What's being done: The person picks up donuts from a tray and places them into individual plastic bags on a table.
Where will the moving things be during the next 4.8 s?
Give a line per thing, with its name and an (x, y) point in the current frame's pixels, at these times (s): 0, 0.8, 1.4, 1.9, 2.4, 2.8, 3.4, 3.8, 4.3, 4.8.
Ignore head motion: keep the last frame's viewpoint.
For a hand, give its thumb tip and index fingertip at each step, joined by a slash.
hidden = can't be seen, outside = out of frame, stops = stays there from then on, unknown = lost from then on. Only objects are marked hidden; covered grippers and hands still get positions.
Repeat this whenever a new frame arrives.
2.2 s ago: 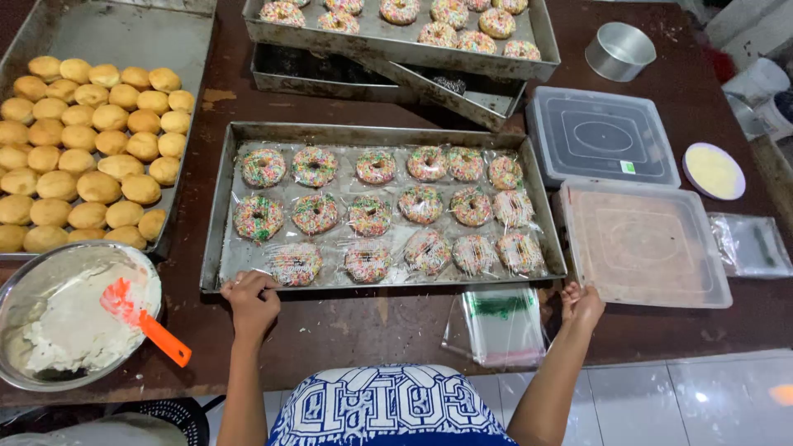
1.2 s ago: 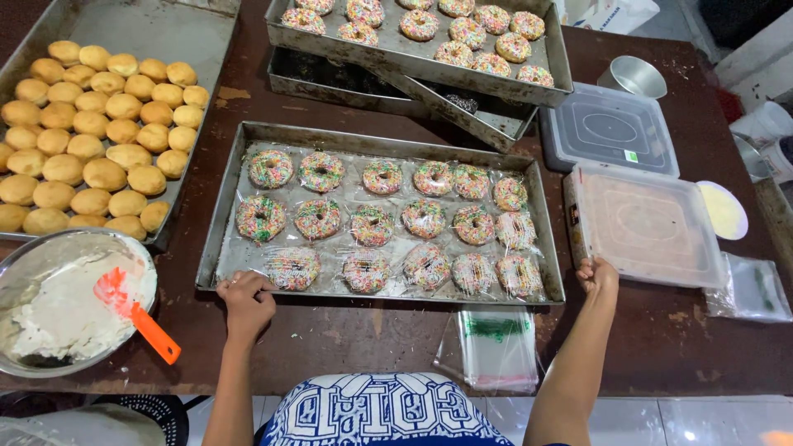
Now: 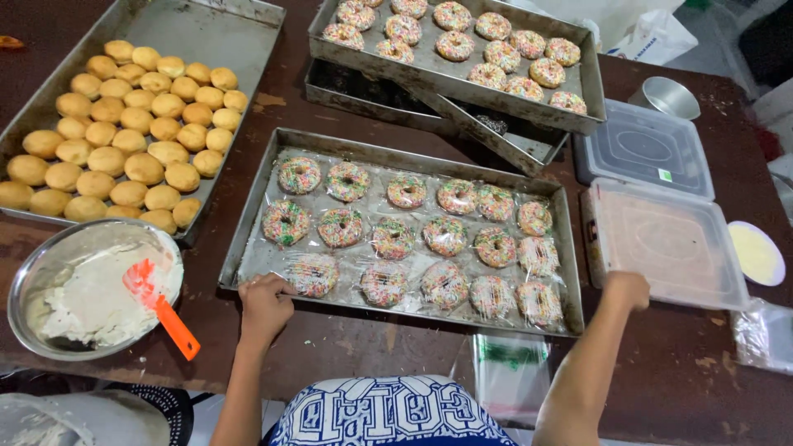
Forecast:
metal tray of unwrapped sprinkle donuts: (456, 52) (449, 42) (443, 46) (421, 73) (425, 246) (419, 284) (413, 265) (413, 252) (414, 236) (414, 236)
left hand: (284, 298)/(289, 294) (335, 37)/(335, 66) (333, 50)/(319, 63) (268, 86)/(259, 93) (242, 241)/(235, 230) (248, 257)/(253, 240) (238, 252)/(249, 242) (251, 252)/(222, 251) (352, 371)/(350, 363) (352, 384)/(354, 378)
right hand: (615, 269)/(622, 283) (529, 89)/(518, 101) (534, 113)/(533, 112) (543, 178)/(539, 180) (547, 389)/(539, 377) (517, 422)/(512, 407) (520, 401)/(508, 386) (494, 417)/(509, 425) (529, 415)/(562, 417) (520, 416)/(545, 416)

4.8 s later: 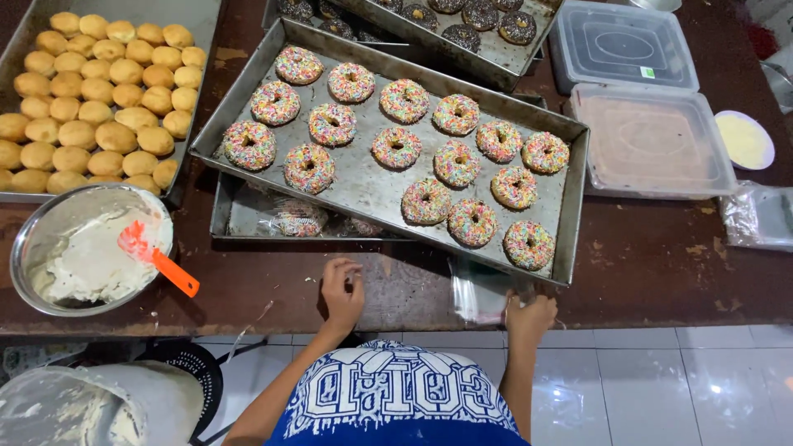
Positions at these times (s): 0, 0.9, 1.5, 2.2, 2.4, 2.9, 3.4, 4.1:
clear plastic bag: hidden (483, 295) (489, 294) (475, 300) (467, 304) (463, 294) (475, 297) (382, 231)
left hand: (356, 273)/(357, 267) (343, 300)/(347, 296) (458, 332)/(474, 315) (447, 329)/(457, 319) (446, 314)/(455, 307) (462, 312)/(474, 300) (460, 284)/(472, 270) (358, 274)/(366, 251)
right hand: (510, 293)/(532, 290) (479, 331)/(481, 317) (503, 311)/(503, 299) (531, 313)/(543, 298) (474, 315)/(473, 298) (500, 304)/(491, 289) (496, 308)/(504, 297) (545, 223)/(563, 209)

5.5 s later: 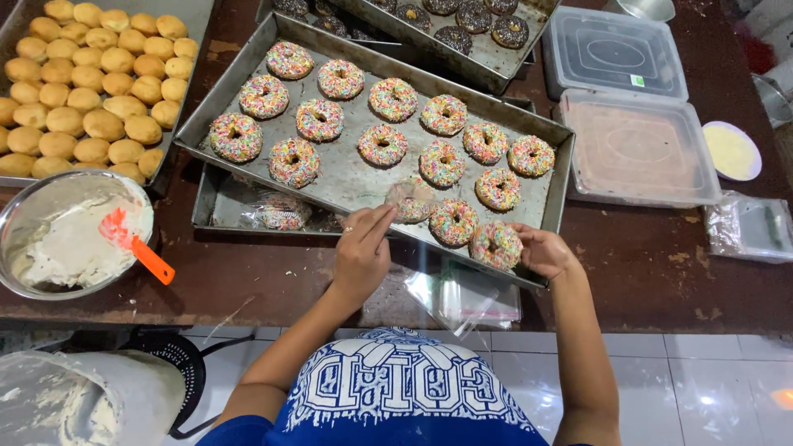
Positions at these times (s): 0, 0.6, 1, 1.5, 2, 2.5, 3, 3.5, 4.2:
rainbow sprinkle donut: (496, 245) (467, 236) (460, 219) (447, 216) (441, 215) (442, 220) (443, 219) (438, 230) (439, 239)
clear plastic bag: (406, 206) (423, 198) (430, 192) (435, 203) (439, 210) (440, 218) (440, 211) (439, 219) (440, 235)
left hand: (381, 236)/(393, 208) (422, 228)/(437, 202) (425, 232)/(440, 200) (423, 229)/(438, 197) (425, 224)/(434, 190) (424, 225)/(447, 194) (412, 212)/(424, 187) (413, 197)/(413, 195) (431, 226)/(446, 204)
right hand: (519, 235)/(501, 228) (505, 234)/(477, 211) (492, 227)/(474, 198) (455, 231)/(468, 212) (430, 226)/(430, 222) (431, 238)/(464, 190) (442, 226)/(453, 200) (472, 205)/(467, 199) (466, 195)/(463, 197)

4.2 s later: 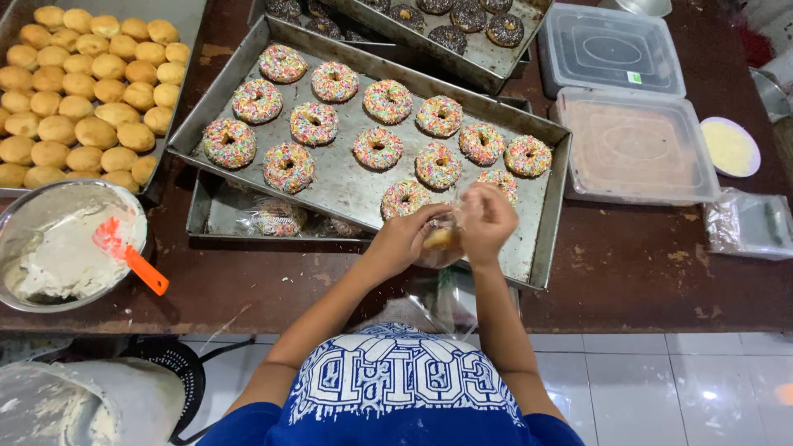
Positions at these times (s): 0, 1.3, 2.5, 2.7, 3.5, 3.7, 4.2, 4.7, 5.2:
rainbow sprinkle donut: (439, 239) (457, 276) (509, 227) (510, 233) (502, 245) stops
clear plastic bag: (440, 235) (456, 270) (508, 228) (510, 234) (502, 246) stops
clear plastic bag: (436, 307) (436, 307) (436, 307) (436, 307) (453, 295) (442, 290) (425, 286) (453, 279) (453, 307)
left hand: (431, 227)/(446, 204) (413, 235)/(423, 240) (344, 240)/(349, 250) (352, 249)/(348, 243) (426, 317)/(428, 308) (422, 315)/(429, 304) (425, 319)/(435, 310) (444, 273)/(445, 268) (451, 281)/(452, 275)
right hand: (465, 195)/(463, 196) (512, 270)/(499, 259) (529, 260)/(519, 254) (538, 268)/(533, 262) (535, 259)/(536, 243) (602, 297)/(600, 288) (593, 326)/(628, 340) (551, 289)/(552, 291) (472, 285)/(479, 268)

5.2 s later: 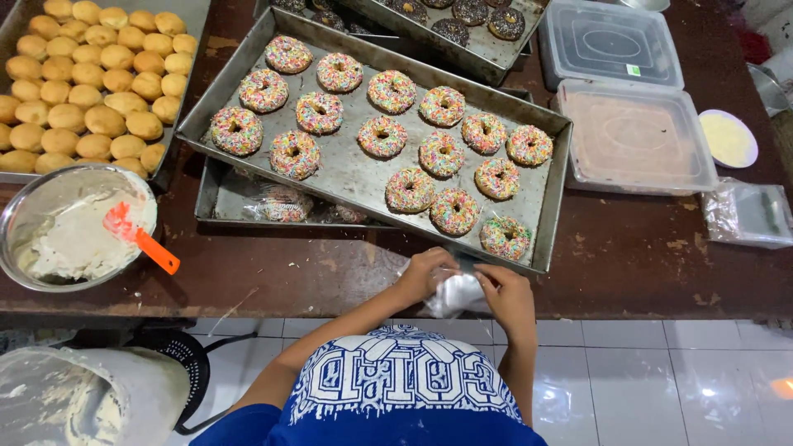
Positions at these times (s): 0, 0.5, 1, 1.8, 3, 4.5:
rainbow sprinkle donut: (455, 212) (455, 212) (455, 212) (455, 212) (453, 227) (476, 197)
clear plastic bag: (456, 291) (461, 285) (450, 268) (431, 245) (381, 171) (364, 127)
left hand: (452, 274)/(453, 269) (452, 267)/(441, 267) (435, 257)/(428, 249) (408, 247)/(423, 239) (375, 215)/(389, 196) (368, 198)/(374, 165)
right hand: (474, 278)/(481, 261) (467, 285)/(477, 259) (449, 282)/(465, 251) (465, 253)/(463, 243) (466, 202)/(471, 210) (503, 189)/(486, 175)

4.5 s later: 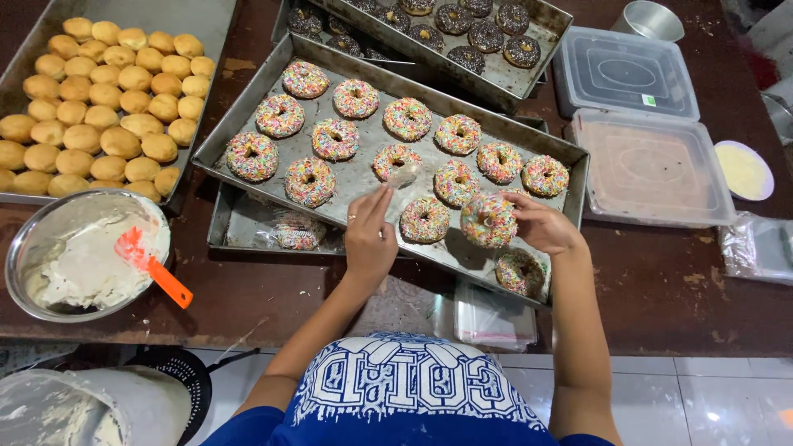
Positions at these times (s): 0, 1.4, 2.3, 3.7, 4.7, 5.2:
rainbow sprinkle donut: (488, 221) (426, 217) (422, 230) (429, 249) (433, 269) (431, 272)
clear plastic bag: (400, 177) (421, 214) (421, 228) (431, 237) (429, 255) (428, 258)
left hand: (380, 220)/(388, 188) (414, 232)/(424, 201) (394, 233)/(407, 198) (405, 217)/(410, 212) (414, 242)/(432, 221) (403, 237)/(416, 220)
right hand: (514, 211)/(497, 196) (422, 234)/(422, 228) (406, 251)/(432, 205) (465, 218)/(472, 210) (537, 199)/(526, 205) (565, 227)/(561, 214)

